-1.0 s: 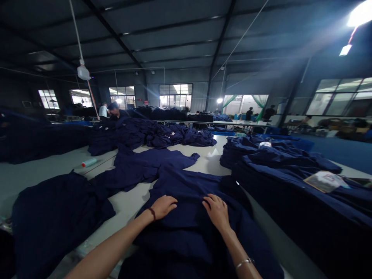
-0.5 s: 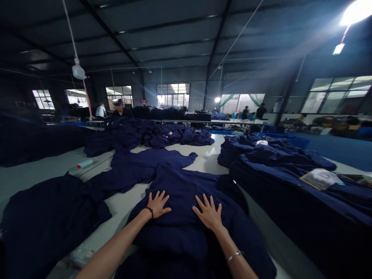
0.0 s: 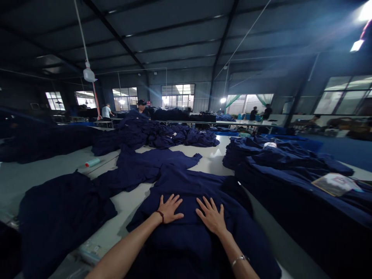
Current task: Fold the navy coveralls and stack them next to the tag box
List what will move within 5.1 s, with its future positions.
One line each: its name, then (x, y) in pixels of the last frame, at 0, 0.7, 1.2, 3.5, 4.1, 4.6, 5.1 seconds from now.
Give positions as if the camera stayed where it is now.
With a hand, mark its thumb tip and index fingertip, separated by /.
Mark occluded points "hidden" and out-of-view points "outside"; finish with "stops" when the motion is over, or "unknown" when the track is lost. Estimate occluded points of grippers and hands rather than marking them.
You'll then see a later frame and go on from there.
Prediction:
left hand: (183, 216)/(182, 200) (208, 226)/(208, 210) (231, 230)/(232, 214) (231, 202)/(235, 202) (244, 227)/(245, 213) (220, 198)/(221, 193) unknown
right hand: (197, 210)/(197, 200) (212, 215)/(211, 204) (231, 221)/(229, 211) (274, 210)/(267, 206) (224, 236)/(219, 237) (227, 241)/(221, 241) (230, 243)/(221, 238)

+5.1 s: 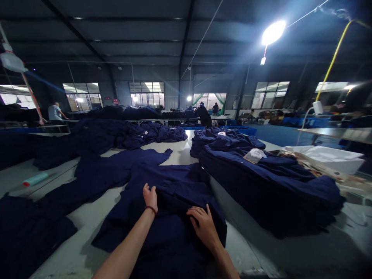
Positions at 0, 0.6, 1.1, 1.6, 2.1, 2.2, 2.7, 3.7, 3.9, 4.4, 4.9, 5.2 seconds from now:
right hand: (193, 218)/(187, 216) (191, 214)/(192, 215) (187, 211)/(191, 199) (188, 214)/(194, 201) (192, 203)/(196, 196) (189, 198)/(191, 190) (189, 204)/(191, 192) (189, 204)/(192, 193) unknown

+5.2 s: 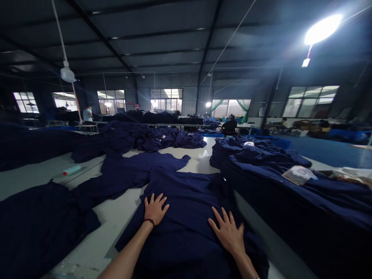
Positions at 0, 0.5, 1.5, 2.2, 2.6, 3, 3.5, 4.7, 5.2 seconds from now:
navy coverall with hang tag: (188, 223) (188, 223) (188, 225) (186, 219) (187, 215) (187, 210) (186, 203) (185, 202) (186, 209)
left hand: (168, 205)/(167, 198) (168, 205)/(166, 198) (172, 206)/(170, 197) (172, 203)/(170, 195) (179, 190)/(177, 184) (181, 190)/(178, 186) (184, 184)/(181, 178) (174, 171)/(175, 173) (182, 192)/(182, 186)

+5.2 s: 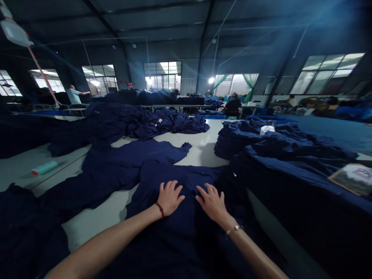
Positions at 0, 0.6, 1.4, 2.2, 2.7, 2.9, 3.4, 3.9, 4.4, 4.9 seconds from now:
navy coverall with hang tag: (187, 219) (188, 212) (188, 207) (186, 215) (186, 213) (186, 212) (187, 214) (188, 219) (194, 220) (192, 220)
left hand: (182, 195)/(182, 186) (182, 189)/(180, 179) (181, 183)/(181, 174) (198, 205)/(206, 202) (222, 212)/(228, 209) (220, 204)/(224, 205) (224, 210)/(228, 205) (227, 221)/(232, 216) (179, 196)/(175, 185) (154, 211)/(158, 196)
right hand: (199, 196)/(197, 186) (192, 189)/(195, 181) (195, 185)/(196, 176) (214, 211)/(210, 196) (237, 217)/(229, 198) (248, 221)/(237, 199) (264, 229)/(255, 205) (267, 234)/(260, 234) (227, 220)/(226, 205) (179, 212)/(175, 199)

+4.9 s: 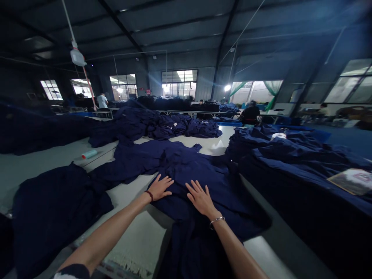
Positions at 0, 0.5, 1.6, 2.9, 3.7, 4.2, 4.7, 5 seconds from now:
navy coverall with hang tag: (201, 203) (201, 201) (199, 217) (201, 194) (201, 193) (203, 193) stops
left hand: (171, 193)/(174, 183) (148, 190)/(161, 185) (178, 222)/(187, 213) (187, 199)/(185, 199) (193, 196)/(186, 193) (169, 190)/(177, 181) (172, 199)/(182, 194) (186, 205)/(191, 199)
right hand: (191, 195)/(188, 186) (178, 197)/(176, 189) (220, 223)/(213, 210) (234, 212)/(230, 213) (234, 210)/(233, 207) (248, 213)/(245, 206) (249, 218)/(242, 212) (236, 216)/(229, 205)

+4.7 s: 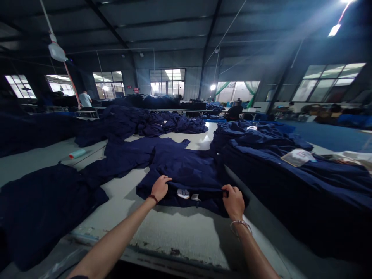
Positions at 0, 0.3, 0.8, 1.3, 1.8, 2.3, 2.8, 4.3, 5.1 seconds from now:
left hand: (164, 186)/(172, 181) (176, 188)/(179, 184) (191, 193)/(181, 188) (189, 200)/(185, 195) (184, 188)/(185, 190) (197, 216)/(201, 210) (171, 190)/(180, 186) (189, 191)/(189, 187) (197, 202)/(195, 187)
right hand: (226, 194)/(222, 190) (216, 192)/(211, 185) (201, 199)/(194, 193) (199, 189)/(196, 189) (203, 178)/(200, 177) (202, 181)/(201, 183) (221, 198)/(212, 193) (201, 194)/(198, 188) (203, 195)/(204, 186)

